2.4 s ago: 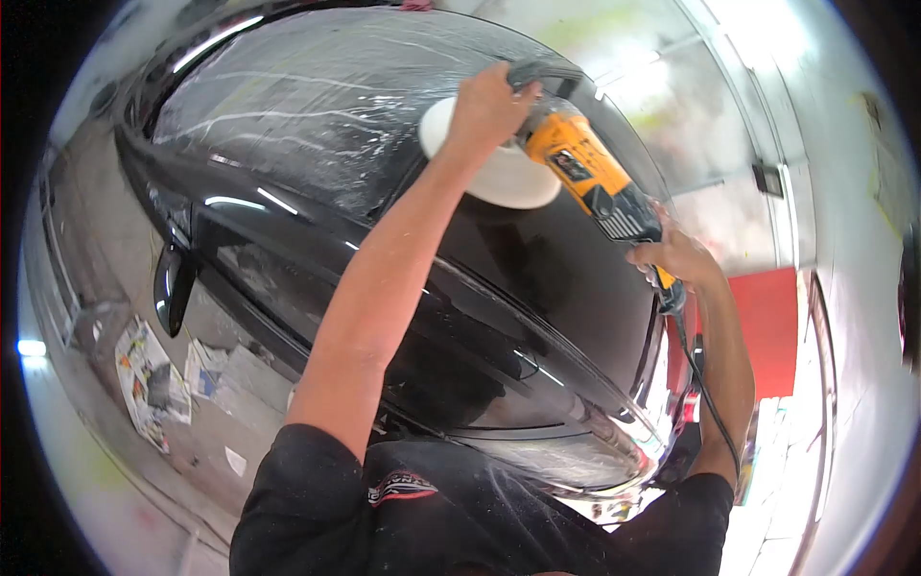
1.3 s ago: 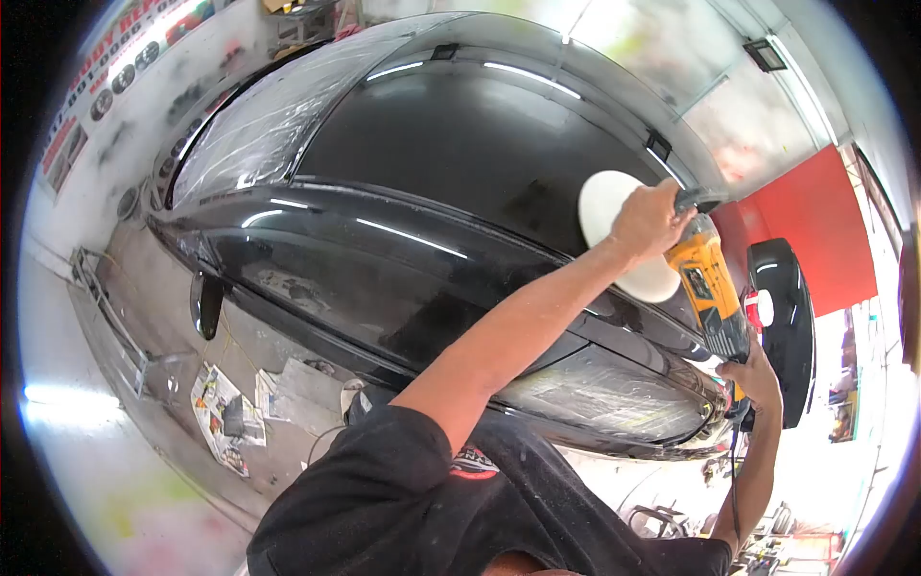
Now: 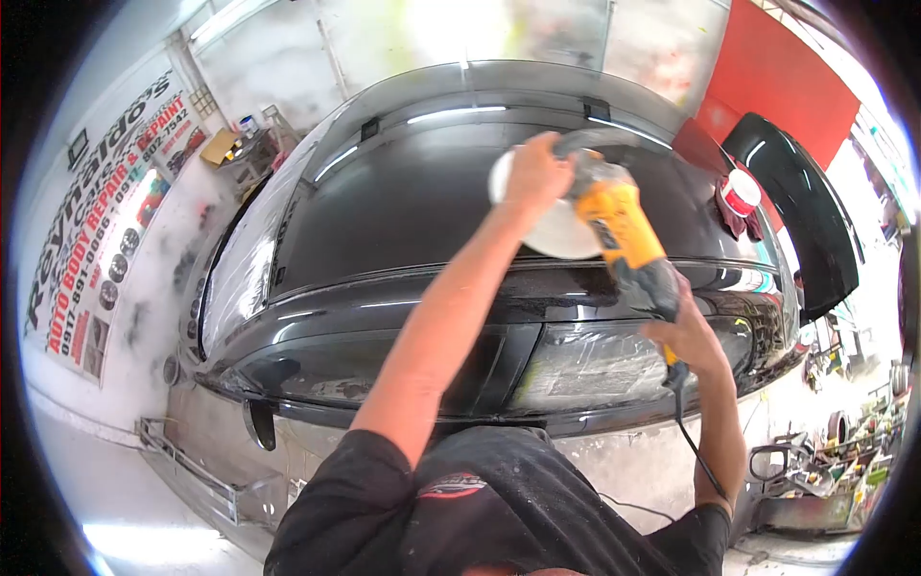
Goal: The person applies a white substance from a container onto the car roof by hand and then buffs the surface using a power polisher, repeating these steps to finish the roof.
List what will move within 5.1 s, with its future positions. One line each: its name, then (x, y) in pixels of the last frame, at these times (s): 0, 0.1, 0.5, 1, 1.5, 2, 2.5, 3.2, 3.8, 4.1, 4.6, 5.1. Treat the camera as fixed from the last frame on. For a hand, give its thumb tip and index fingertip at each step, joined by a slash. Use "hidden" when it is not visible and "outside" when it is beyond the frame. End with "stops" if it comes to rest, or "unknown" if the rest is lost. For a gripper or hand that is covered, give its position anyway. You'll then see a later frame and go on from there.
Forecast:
yellow power polisher with white pad: (613, 216) (645, 228) (645, 243) (429, 234) (278, 259) (399, 174) (679, 211) (689, 159) (565, 90) (501, 87) (459, 99) (648, 132)
left hand: (575, 154)/(556, 139) (620, 164)/(603, 149) (611, 180)/(604, 178) (360, 202)/(345, 200) (227, 257)/(231, 267) (334, 149)/(335, 158) (631, 145)/(615, 139) (655, 112)/(652, 115) (527, 62)/(518, 67) (452, 68)/(443, 74) (412, 77)/(406, 89) (622, 90)/(607, 96)
right hand: (648, 331)/(665, 268) (672, 341)/(690, 282) (671, 364)/(692, 301) (498, 330)/(505, 245) (328, 306)/(329, 242) (449, 238)/(464, 180) (705, 316)/(721, 259) (725, 231)/(740, 209) (618, 125)/(618, 104) (559, 115)/(557, 91) (527, 120)/(520, 97) (706, 188)/(709, 163)

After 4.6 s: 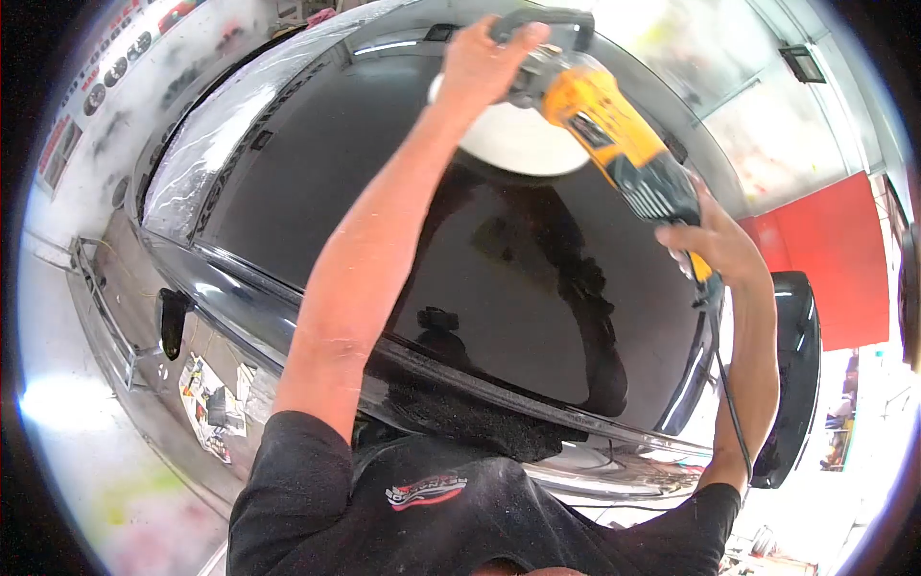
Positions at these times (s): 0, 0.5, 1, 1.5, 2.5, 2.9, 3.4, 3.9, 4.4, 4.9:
yellow power polisher with white pad: (594, 118) (750, 322) (680, 154) (478, 49) (676, 161) (660, 151) (695, 172) (623, 113) (756, 350) (675, 251)
left hand: (550, 33)/(521, 39) (771, 266)/(748, 248) (658, 84)/(629, 78) outside (659, 84)/(620, 90) (637, 72)/(597, 84) (680, 98)/(642, 106) (569, 35)/(543, 35) (768, 294)/(739, 278) (644, 164)/(596, 166)
right hand: (665, 236)/(670, 175) (747, 426)/(767, 386) (728, 256)/(739, 213) (546, 105)/(576, 56) (725, 268)/(737, 209) (719, 269)/(732, 206) (746, 284)/(756, 221) (696, 223)/(706, 165) (754, 448)/(781, 395) (729, 382)/(754, 292)

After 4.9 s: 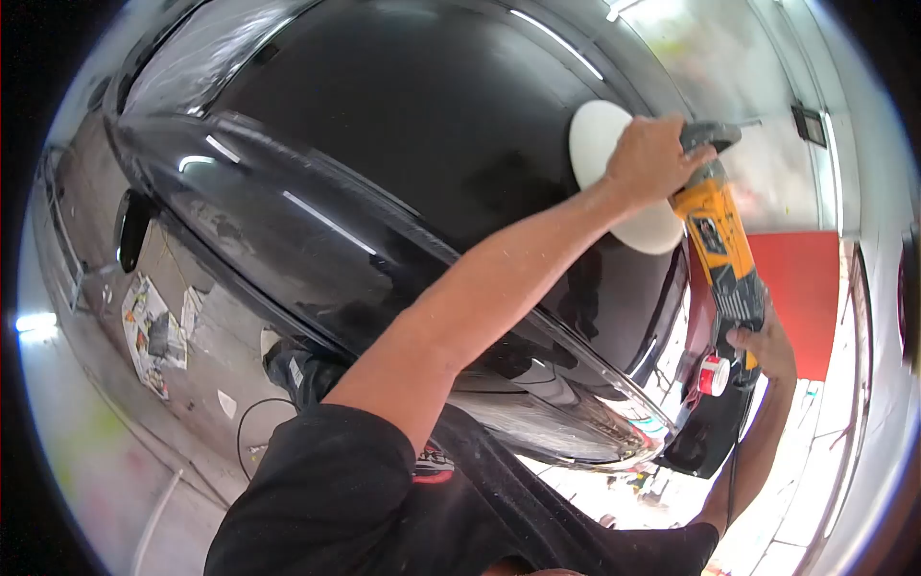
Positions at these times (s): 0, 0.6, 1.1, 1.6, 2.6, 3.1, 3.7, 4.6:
yellow power polisher with white pad: (709, 228) (557, 58) (710, 371) (691, 471) (382, 116) (625, 341) (691, 435) (661, 311)
left hand: (716, 159)/(675, 147) outside (731, 327)/(706, 298) (713, 436)/(699, 417) (221, 34)/(235, 38) (582, 280)/(525, 249) (720, 398)/(705, 377) (671, 230)/(633, 202)
right hand: (728, 339)/(749, 277) (648, 178)/(675, 96) (701, 463)/(728, 413) (669, 549)/(699, 509) (559, 255)/(601, 120) (643, 473)/(691, 384) (664, 519)/(698, 476) (662, 445)/(712, 382)

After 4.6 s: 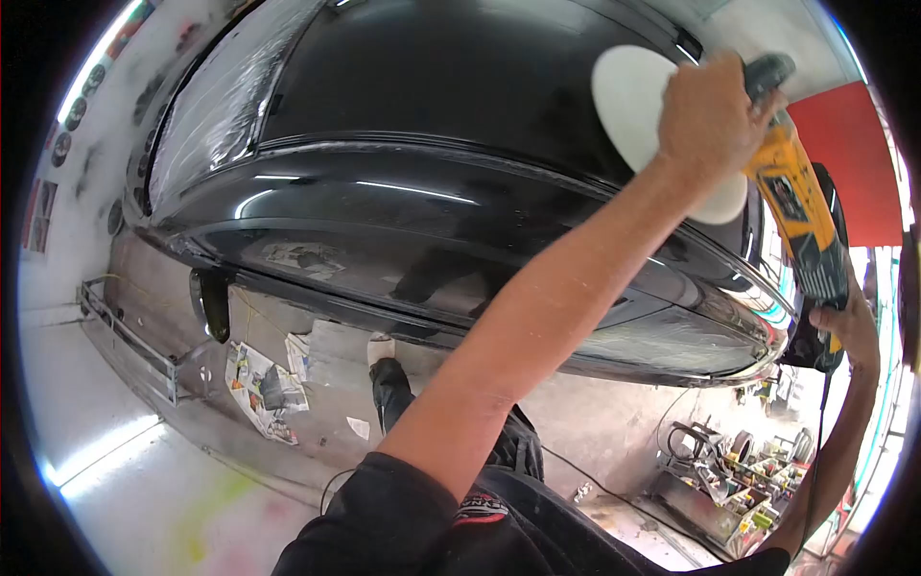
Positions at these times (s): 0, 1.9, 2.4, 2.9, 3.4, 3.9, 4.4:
yellow power polisher with white pad: (783, 184) outside (588, 15) (814, 295) (791, 213) (328, 21) (618, 135)
left hand: (774, 104)/(735, 87) outside outside (831, 233)/(804, 212) (772, 121)/(729, 105) (196, 49)/(211, 77) (408, 65)/(379, 62)
right hand: (814, 319)/(834, 248) outside (732, 157)/(729, 70) (807, 411)/(827, 349) (819, 363)/(836, 264) (614, 93)/outside (799, 329)/(783, 166)

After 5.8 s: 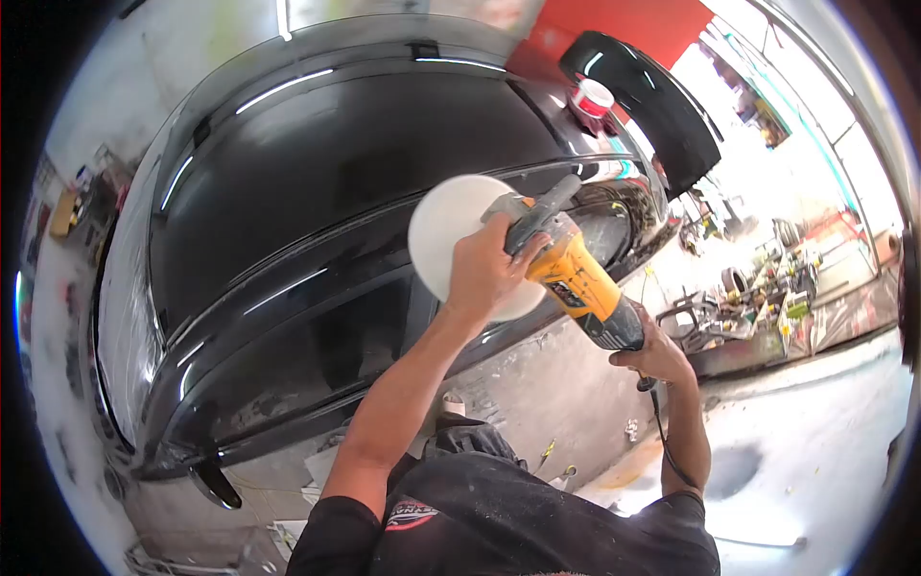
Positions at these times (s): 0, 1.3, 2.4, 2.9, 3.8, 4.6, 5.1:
yellow power polisher with white pad: (564, 271) (596, 256) (400, 155) (511, 123) (560, 95) (540, 66) (531, 59)
left hand: (551, 237)/(523, 223) (601, 235)/(570, 230) (340, 115)/(327, 140) (488, 71)/(462, 74) (587, 215)/(586, 217) (565, 276)/(571, 252) (482, 246)/(475, 229)
right hand: (614, 362)/(623, 301) (616, 347)/(630, 301) (509, 227)/(498, 153) (585, 197)/(585, 145) (602, 153)/(605, 125) (577, 111)/(578, 93) (561, 105)/(565, 85)

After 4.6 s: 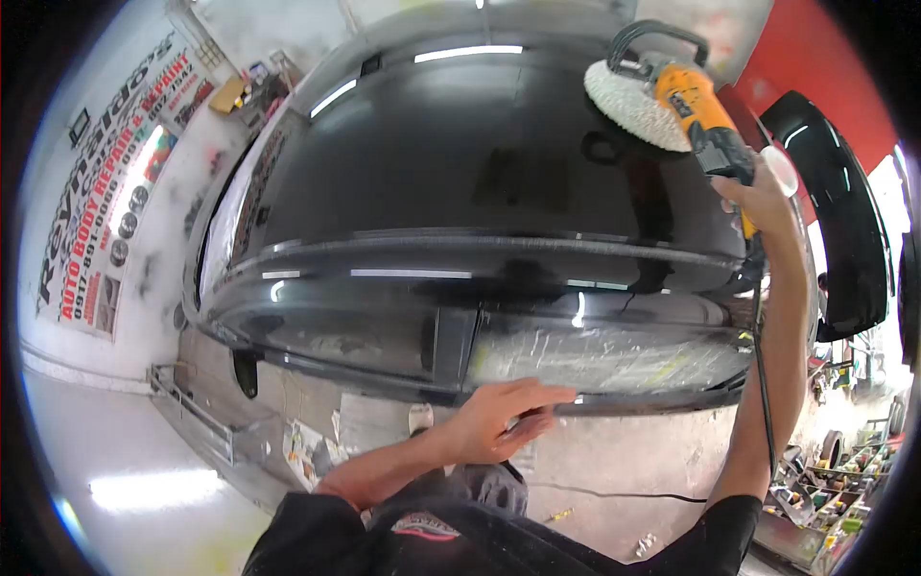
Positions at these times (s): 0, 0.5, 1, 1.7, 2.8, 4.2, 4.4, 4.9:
red and white tub of polishing compound: (779, 171) (779, 171) (779, 171) (779, 171) (776, 175) (285, 421) (268, 418) (269, 409)
left hand: (545, 424)/(569, 401) (471, 330)/(470, 306) (492, 274)/(474, 230) (495, 274)/(467, 226) (513, 273)/(481, 222) (260, 377)/(291, 380) (238, 388)/(276, 367) (246, 413)/(265, 364)
right hand: (715, 181)/(728, 155) (702, 166)/(722, 138) (712, 194)/(743, 155) (805, 292)/(811, 292) (775, 189)/(785, 172) (321, 411)/(281, 402) (325, 413)/(294, 398) (297, 467)/(286, 442)

